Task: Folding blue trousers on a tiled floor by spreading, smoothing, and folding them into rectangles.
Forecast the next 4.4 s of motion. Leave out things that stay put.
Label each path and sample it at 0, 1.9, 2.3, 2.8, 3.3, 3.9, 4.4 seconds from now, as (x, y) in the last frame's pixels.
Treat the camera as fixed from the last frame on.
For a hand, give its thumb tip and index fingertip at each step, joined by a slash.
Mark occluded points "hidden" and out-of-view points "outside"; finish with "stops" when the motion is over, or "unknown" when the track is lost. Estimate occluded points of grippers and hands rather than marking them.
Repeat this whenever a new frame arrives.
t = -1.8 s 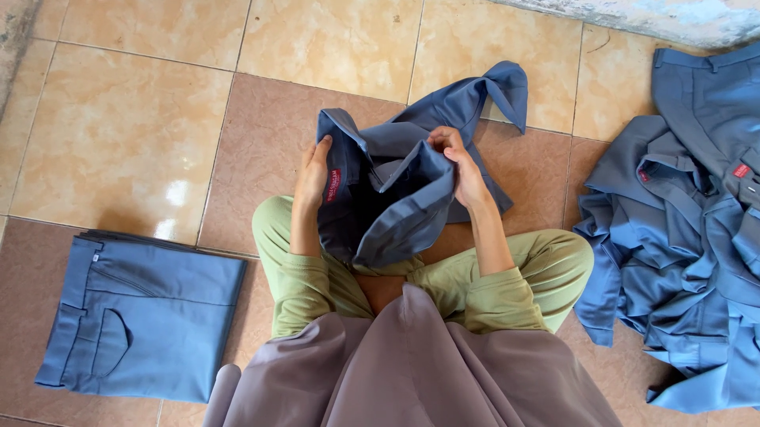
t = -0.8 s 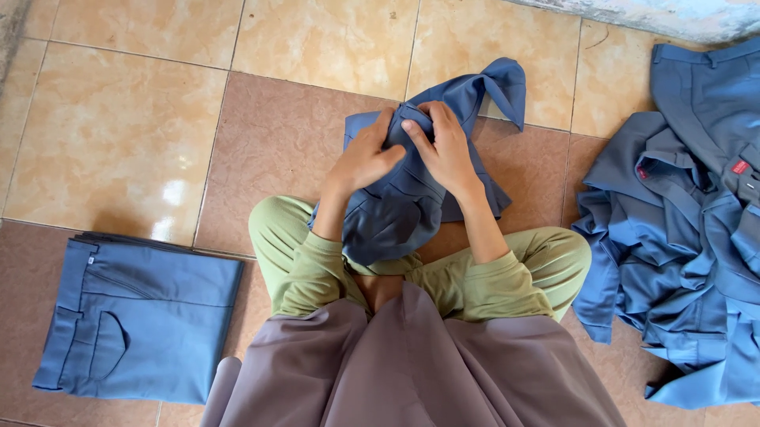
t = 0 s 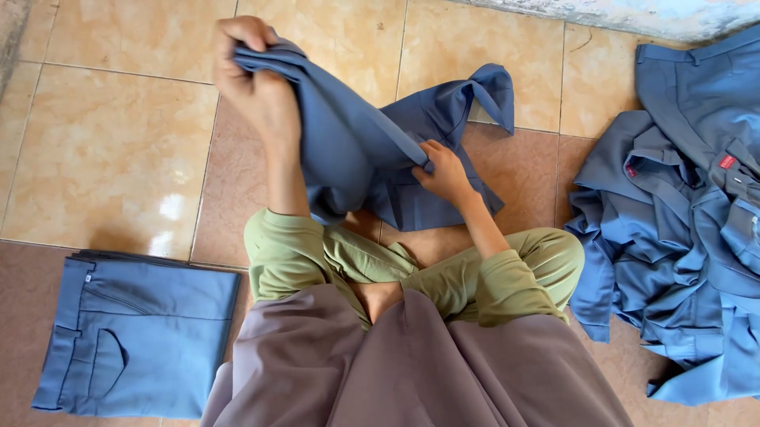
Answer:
blue trousers: (378, 145) (511, 6) (420, 131) (416, 121) (410, 117) (399, 125) (403, 118)
left hand: (274, 59)/(269, 50) outside (246, 156)/(235, 165) (416, 167)/(423, 143) (406, 137)/(412, 117) (383, 100)/(381, 89) (397, 112)/(403, 99)
right hand: (417, 169)/(417, 151) (679, 32)/(692, 37) (460, 178)/(462, 177) (438, 162)/(439, 164) (439, 139)/(448, 134) (374, 186)/(398, 162) (371, 136)/(387, 122)

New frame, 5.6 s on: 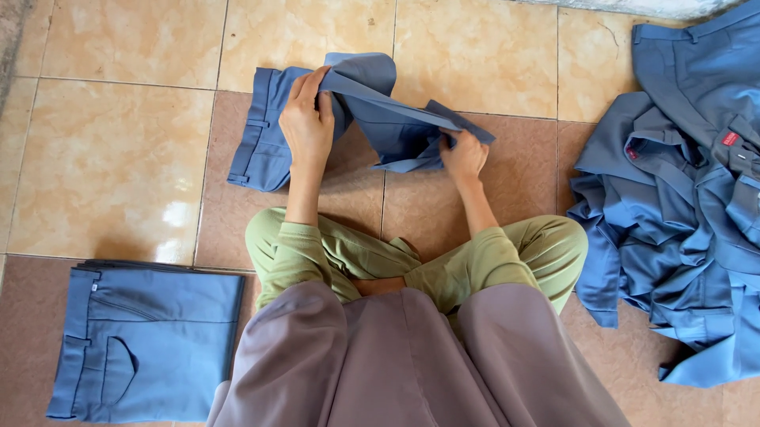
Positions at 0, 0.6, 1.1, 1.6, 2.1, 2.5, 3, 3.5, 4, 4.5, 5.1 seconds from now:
blue trousers: (362, 97) (333, 116) (368, 132) (380, 149) (303, 130) (303, 113) (334, 113) (324, 124) stops
left hand: (321, 94)/(326, 69) (277, 81)/(276, 64) (323, 111)/(312, 106) (369, 189)/(346, 161) (265, 153)/(245, 140) (281, 139)/(280, 125) (297, 155)/(302, 153) (271, 163)/(276, 164) (312, 160)/(314, 147) (364, 183)/(362, 179) (361, 185)/(358, 175)
right hand: (445, 141)/(445, 130) (444, 195)/(441, 183) (506, 147)/(517, 128) (543, 148)/(547, 145) (447, 193)/(438, 169) (492, 123)/(493, 115) (515, 158)/(514, 149) (490, 180)/(489, 172) (499, 177)/(500, 169) (496, 171)/(504, 170) (496, 174)/(511, 172)

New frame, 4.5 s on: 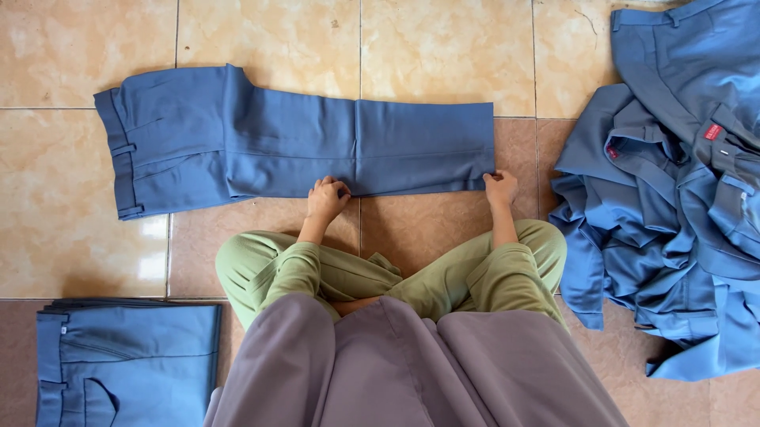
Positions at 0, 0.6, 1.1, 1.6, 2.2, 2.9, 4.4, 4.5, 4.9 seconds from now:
blue trousers: (299, 144) (295, 144) (297, 142) (302, 147) (300, 150) (296, 152) (361, 165) (354, 165) (315, 158)
left hand: (348, 198)/(345, 194) (344, 201)/(340, 190) (342, 197)/(339, 183) (348, 204)/(344, 181) (329, 193)/(306, 172) (363, 196)/(331, 161) (434, 202)/(419, 185) (435, 183)/(424, 180) (395, 173)/(375, 165)
right hand: (484, 175)/(493, 173) (484, 180)/(499, 176) (475, 178)/(492, 176) (481, 183)/(497, 179) (469, 171)/(495, 160) (421, 174)/(434, 153) (552, 173)/(548, 156) (497, 179)/(511, 165) (423, 187)/(413, 169)

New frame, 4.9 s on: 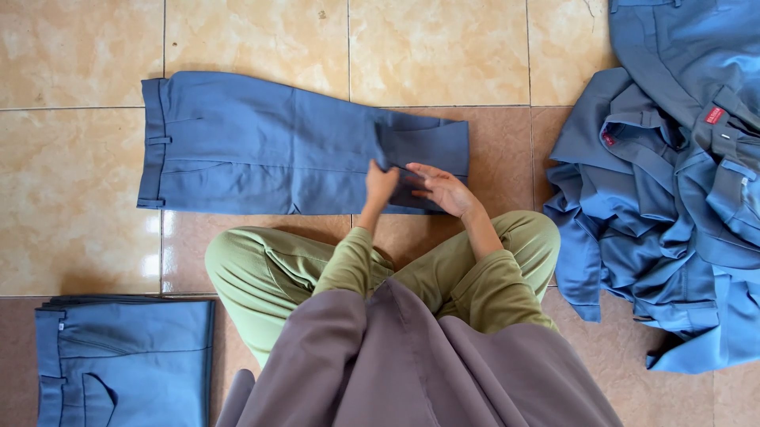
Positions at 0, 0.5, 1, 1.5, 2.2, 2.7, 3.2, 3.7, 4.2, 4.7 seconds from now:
blue trousers: (315, 154) (287, 150) (303, 145) (321, 144) (320, 149) (320, 148) (317, 148) (338, 150) (418, 157) (372, 157)
left hand: (397, 167)/(376, 159) (294, 173)/(276, 162) (315, 171)/(306, 164) (360, 177)/(342, 145) (360, 176)/(346, 152) (357, 181)/(346, 155) (358, 179)/(342, 152) (365, 184)/(336, 156) (446, 200)/(419, 169) (405, 142)/(411, 143)
right hand: (425, 181)/(414, 163) (415, 161)/(429, 159) (435, 155)/(445, 158) (412, 157)/(433, 131) (451, 154)/(467, 137) (352, 184)/(350, 161) (441, 152)/(463, 137) (478, 142)/(488, 137) (549, 129)/(543, 117) (417, 145)/(421, 130)

